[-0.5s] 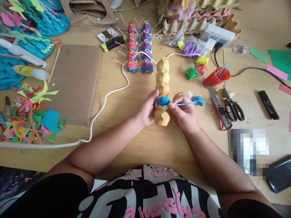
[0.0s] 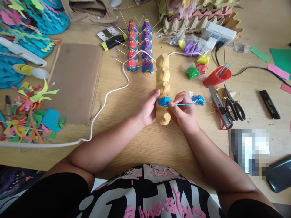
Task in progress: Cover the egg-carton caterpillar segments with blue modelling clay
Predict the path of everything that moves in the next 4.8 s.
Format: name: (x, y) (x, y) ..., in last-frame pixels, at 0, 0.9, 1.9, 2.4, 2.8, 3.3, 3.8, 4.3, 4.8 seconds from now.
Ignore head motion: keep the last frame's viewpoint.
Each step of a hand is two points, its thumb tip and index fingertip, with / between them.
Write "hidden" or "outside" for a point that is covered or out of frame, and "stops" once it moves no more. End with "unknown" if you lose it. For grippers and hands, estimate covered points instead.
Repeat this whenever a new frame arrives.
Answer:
thin blue sculpting tool: (182, 104) (182, 108) (183, 106) (183, 106) (182, 107) (184, 105) (183, 108) stops

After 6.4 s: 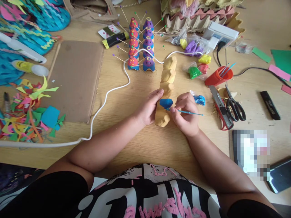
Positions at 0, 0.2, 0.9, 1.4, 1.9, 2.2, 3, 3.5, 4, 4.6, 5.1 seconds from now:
right hand: (167, 108)/(173, 111) (170, 106)/(174, 109) (171, 104)/(175, 109) (173, 105)/(175, 110) (169, 106)/(173, 109) (173, 107)/(175, 111) (167, 108)/(172, 110) (168, 109)/(173, 112) (167, 109)/(171, 111) (167, 108)/(171, 111) (169, 108)/(172, 112)

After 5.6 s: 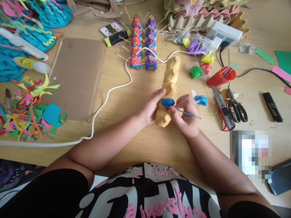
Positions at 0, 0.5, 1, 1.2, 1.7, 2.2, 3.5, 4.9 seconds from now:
left hand: (162, 80)/(170, 89) (166, 83)/(169, 90) (167, 83)/(170, 91) (165, 81)/(169, 89) (167, 83)/(170, 91) (166, 82)/(170, 89) (168, 83)/(169, 91) (163, 84)/(170, 89)

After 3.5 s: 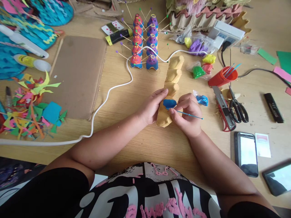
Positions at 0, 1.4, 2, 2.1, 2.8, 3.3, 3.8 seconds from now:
thin blue sculpting tool: (188, 114) (190, 111) (187, 114) (187, 115) (187, 110) (188, 105) (186, 106)
right hand: (166, 110)/(174, 111) (172, 108)/(176, 111) (165, 112)/(170, 109) (165, 111)/(171, 109) (170, 106)/(173, 109) (178, 104)/(179, 107) (173, 106)/(176, 108)

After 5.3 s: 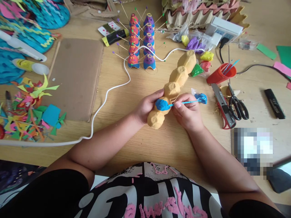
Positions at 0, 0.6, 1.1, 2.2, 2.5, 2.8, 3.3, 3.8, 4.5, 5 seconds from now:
yellow egg-carton strip with blue clay patch: (172, 90) (172, 90) (173, 90) (173, 89) (173, 89) (173, 88) (173, 87) (170, 86) (170, 83) (166, 85)
thin blue sculpting tool: (184, 103) (185, 102) (184, 102) (185, 102) (185, 102) (187, 101) (185, 102) (194, 93) (190, 94) (191, 93)
left hand: (165, 89)/(173, 86) (165, 89)/(174, 86) (165, 90)/(174, 86) (165, 89)/(172, 86) (167, 89)/(174, 90) (165, 88)/(172, 90) (163, 88)/(171, 87) (163, 86)/(168, 88) (162, 84)/(165, 89) (160, 84)/(163, 87)
right hand: (175, 103)/(177, 105) (176, 103)/(179, 104) (172, 102)/(176, 104) (174, 103)/(178, 105) (173, 102)/(177, 105) (179, 100)/(181, 105) (176, 101)/(179, 105) (191, 86)/(190, 95) (184, 89)/(185, 95) (185, 85)/(185, 92)

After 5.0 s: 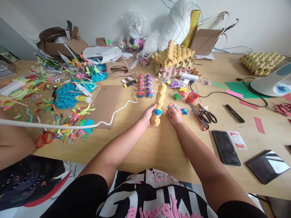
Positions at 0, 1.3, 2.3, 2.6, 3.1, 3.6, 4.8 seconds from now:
yellow egg-carton strip with blue clay patch: (159, 104) (160, 102) (161, 101) (161, 100) (167, 98) (167, 98) (164, 99)
left hand: (156, 104)/(157, 105) (155, 103)/(159, 104) (160, 100)/(160, 104) (159, 100)/(160, 104) (162, 101)/(164, 104) (163, 104)/(162, 110) (162, 107)/(160, 111)
right hand: (168, 103)/(171, 107) (167, 106)/(167, 110) (164, 107)/(163, 114) (164, 107)/(165, 114) (170, 104)/(169, 112) (170, 103)/(168, 112) (167, 105)/(169, 113)

